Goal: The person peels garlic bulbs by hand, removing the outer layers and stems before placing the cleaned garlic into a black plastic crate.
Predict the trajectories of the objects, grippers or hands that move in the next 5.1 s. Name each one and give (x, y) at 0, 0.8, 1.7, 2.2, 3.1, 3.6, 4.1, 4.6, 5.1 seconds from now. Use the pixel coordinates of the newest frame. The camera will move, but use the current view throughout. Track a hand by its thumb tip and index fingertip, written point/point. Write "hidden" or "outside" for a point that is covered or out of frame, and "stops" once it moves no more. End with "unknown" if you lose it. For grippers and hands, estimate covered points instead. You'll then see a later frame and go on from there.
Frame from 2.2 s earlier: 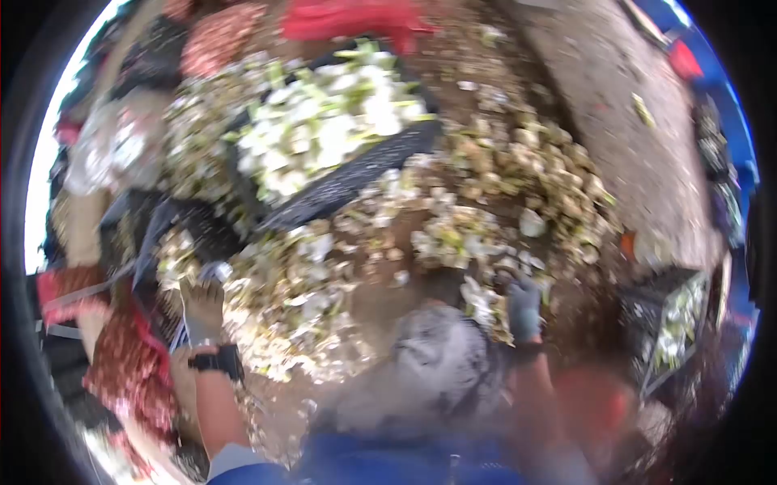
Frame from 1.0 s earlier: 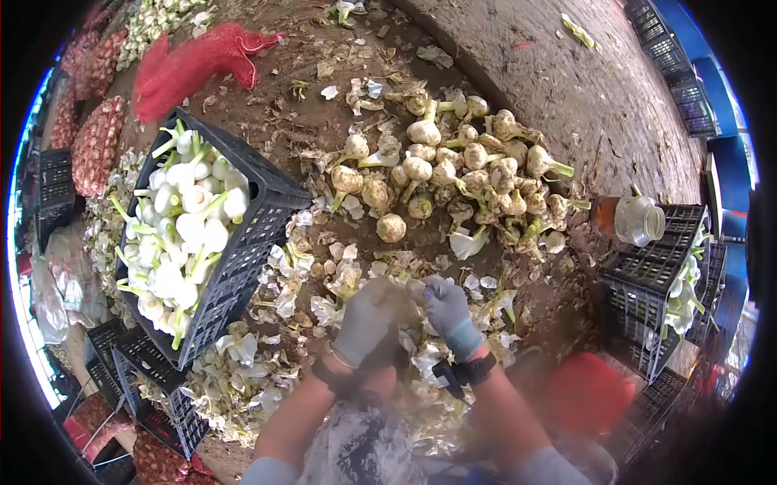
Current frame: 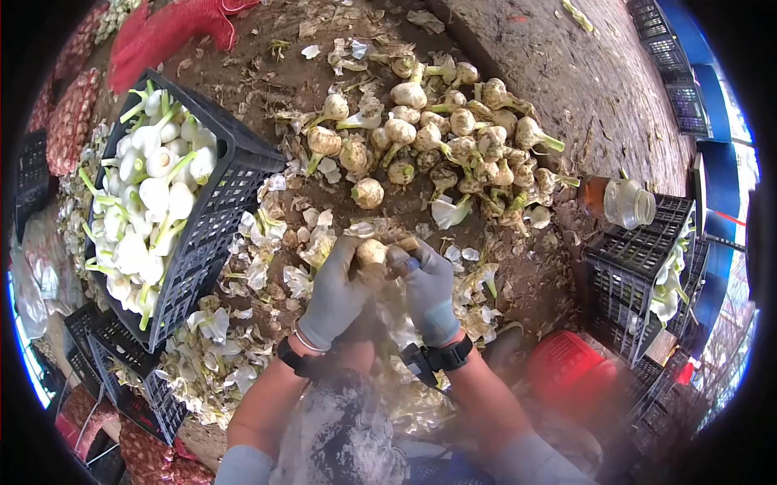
garlic bulb with green stem: (371, 255) (373, 284) (195, 254) hidden hidden hidden hidden hidden hidden
garlic bulb with green stem: (367, 193) (367, 193) (367, 193) (360, 243) (353, 254) (355, 274) (373, 269) (429, 270) (564, 283)
left hand: (382, 268)/(373, 244) (362, 255)/(388, 265) (156, 267)/(205, 201) (368, 260)/(352, 224) (353, 258)/(354, 229) (339, 247)/(372, 266) (343, 252)/(353, 244) (389, 292)/(374, 288) (371, 235)/(361, 228)
right hand: (392, 257)/(388, 244) (401, 282)/(397, 246) (386, 219)/(381, 204) (370, 227)/(388, 240) (379, 252)/(376, 250) (380, 267)/(368, 249) (398, 265)/(396, 245) (456, 272)/(449, 271) (593, 307)/(586, 289)

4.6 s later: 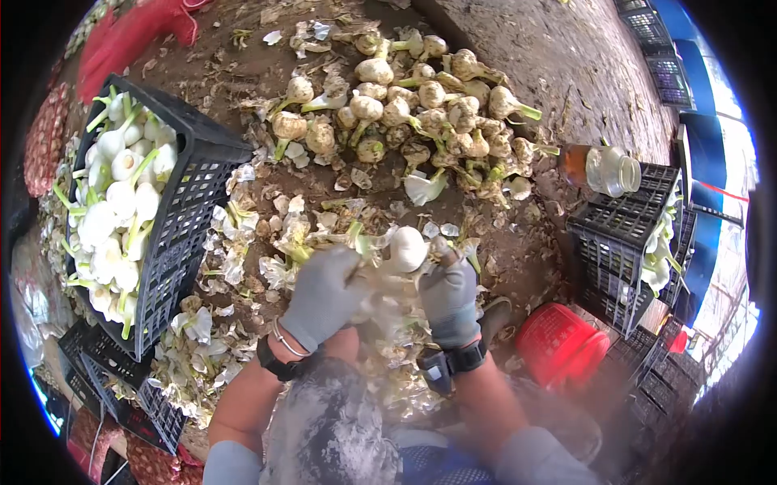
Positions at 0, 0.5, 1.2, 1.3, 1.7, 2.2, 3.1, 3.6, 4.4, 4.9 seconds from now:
garlic bulb with green stem: (406, 249) (563, 258) hidden hidden hidden hidden hidden hidden hidden hidden
garlic bulb with green stem: (289, 125) (289, 125) (289, 125) (291, 109) (343, 206) (343, 234) (338, 265) (345, 278) (412, 252) (378, 256)
small blue-handled knife: hidden hidden hidden hidden (382, 216) (397, 241) (387, 260) (398, 270) (413, 278) (423, 282)
left hand: (364, 275)/(349, 272) (342, 217)/(331, 211) (298, 130)/(301, 108) (299, 125)/(297, 103) (356, 217)/(341, 198) (367, 256)/(339, 215) (327, 232)/(364, 258) (344, 242)/(353, 248) (261, 241)/(255, 229) (369, 281)/(362, 244)
right hand: (432, 249)/(425, 249) (582, 279)/(574, 260) (420, 250)/(407, 242) (414, 242)/(402, 231) (365, 207)/(365, 186) (379, 225)/(373, 231) (376, 260)/(369, 243) (376, 272)/(373, 249) (438, 246)/(422, 241) (402, 271)/(400, 258)

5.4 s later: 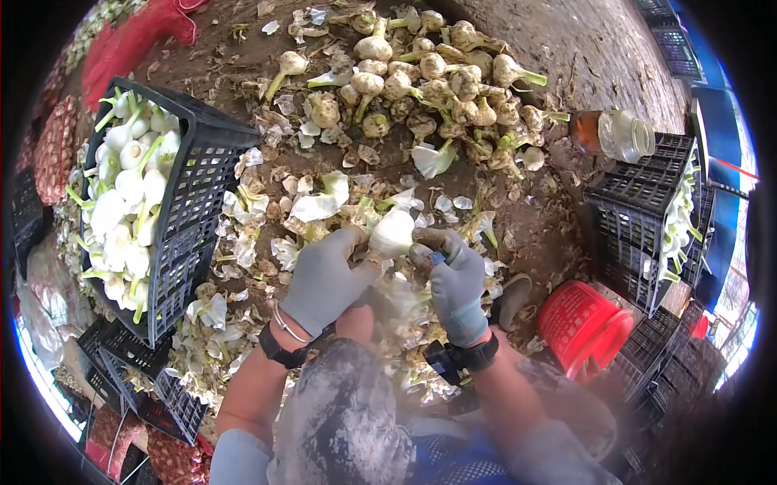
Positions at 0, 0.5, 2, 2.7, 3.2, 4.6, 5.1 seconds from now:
garlic bulb with green stem: (323, 110) (323, 110) (333, 162) (357, 215) (360, 217) (401, 238) (399, 219)
small blue-handled knife: (436, 258) (427, 265) hidden (396, 208) (405, 221) hidden hidden
left hand: (372, 260)/(364, 238) (369, 248)/(360, 239) (413, 226)/(397, 38) (374, 228)/(353, 193) (352, 191)/(365, 187) (371, 238)/(367, 228) (367, 251)/(355, 237)
right hand: (416, 247)/(416, 232) (416, 251)/(416, 235) (340, 146)/(334, 125) (377, 199)/(381, 213) (390, 221)/(379, 200) (413, 230)/(404, 213) (417, 217)/(406, 199)

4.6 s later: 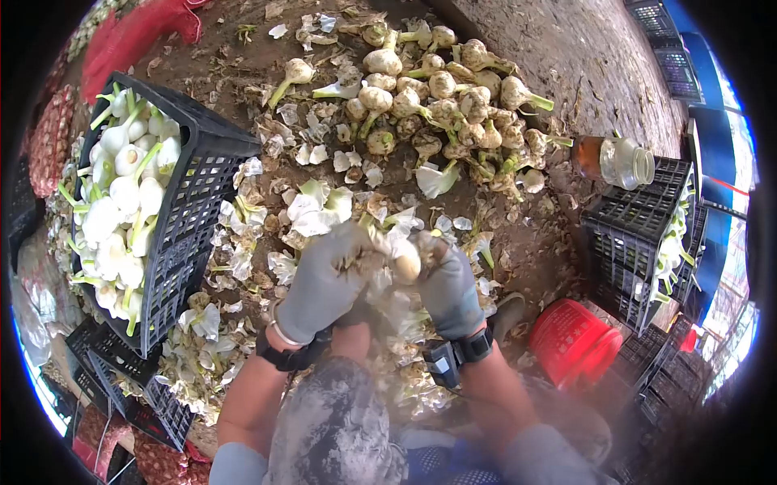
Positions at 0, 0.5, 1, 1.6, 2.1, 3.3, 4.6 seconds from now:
garlic bulb with green stem: (404, 261) (403, 241) (127, 198) (150, 128) stops
garlic bulb with green stem: (381, 142) (381, 142) (381, 142) (358, 222) (356, 230) (363, 253) (372, 241)
small blue-handled knife: hidden hidden (399, 170) (400, 202) (400, 229) (401, 243) hidden
left hand: (378, 264)/(374, 253) (371, 274)/(359, 258) (105, 235)/(152, 175) (365, 244)/(343, 202) (364, 248)/(350, 212) (351, 231)/(360, 233) (380, 263)/(364, 225)
right hand: (417, 253)/(408, 235) (421, 241)/(411, 222) (387, 158)/(390, 134) (384, 190)/(376, 194) (378, 218)/(376, 224) (381, 240)/(379, 225) (398, 232)/(389, 229)

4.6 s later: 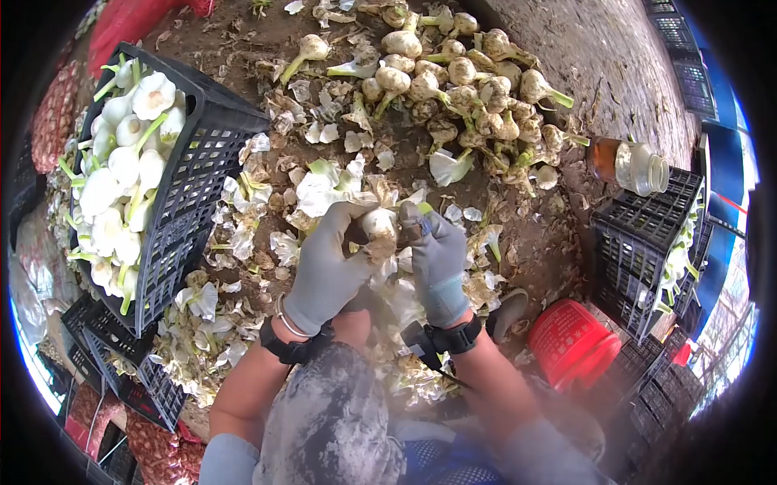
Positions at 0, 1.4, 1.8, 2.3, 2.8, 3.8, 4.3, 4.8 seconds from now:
garlic bulb with green stem: (380, 226) (394, 233) (391, 247) (400, 228) (388, 239) (121, 77) stops
garlic bulb with green stem: (442, 131) (442, 131) (442, 131) (442, 131) (442, 131) (442, 131) (439, 132) (379, 211)
left hand: (390, 249)/(374, 209) (342, 220)/(355, 219) (364, 245)/(359, 234) (358, 250)/(343, 247) (362, 275)/(352, 224) (128, 79)/(105, 69) (378, 219)/(367, 211) (381, 232)/(372, 193)
right hand: (409, 218)/(400, 215) (412, 230)/(408, 209) (420, 233)/(407, 224) (426, 223)/(415, 214) (416, 237)/(403, 227) (434, 201)/(435, 171) (452, 153)/(439, 127) (392, 203)/(385, 194)

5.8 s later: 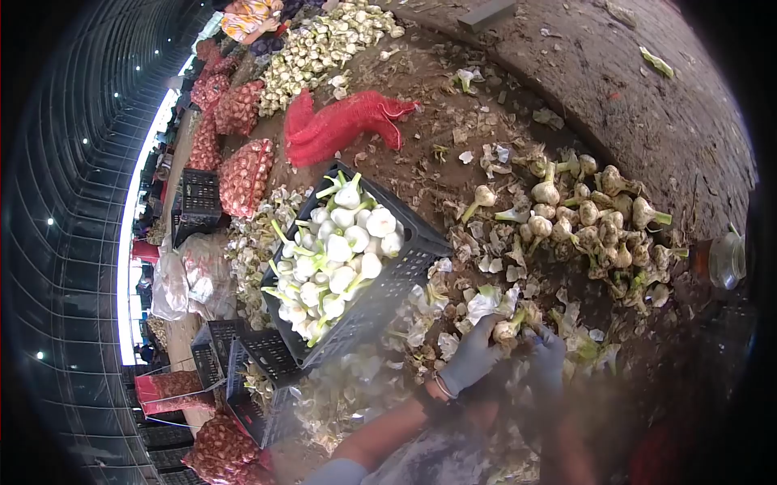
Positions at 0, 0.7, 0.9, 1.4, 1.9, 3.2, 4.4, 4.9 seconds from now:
garlic bulb with green stem: (504, 331) (509, 332) (511, 331) (499, 353) (501, 331) (512, 333) (497, 351) (520, 338)
left hand: (512, 343)/(506, 317) (518, 335)/(514, 312) (520, 335)/(517, 309) (498, 325)/(519, 333) (510, 336)/(503, 312) (507, 348)/(509, 317) (489, 325)/(510, 339) (489, 333)/(496, 326)
right hand: (527, 327)/(523, 334) (528, 326)/(526, 324) (524, 322)/(522, 320) (514, 328)/(512, 318) (514, 328)/(512, 325) (535, 328)/(531, 327) (512, 339)/(506, 315) (530, 338)/(530, 324)

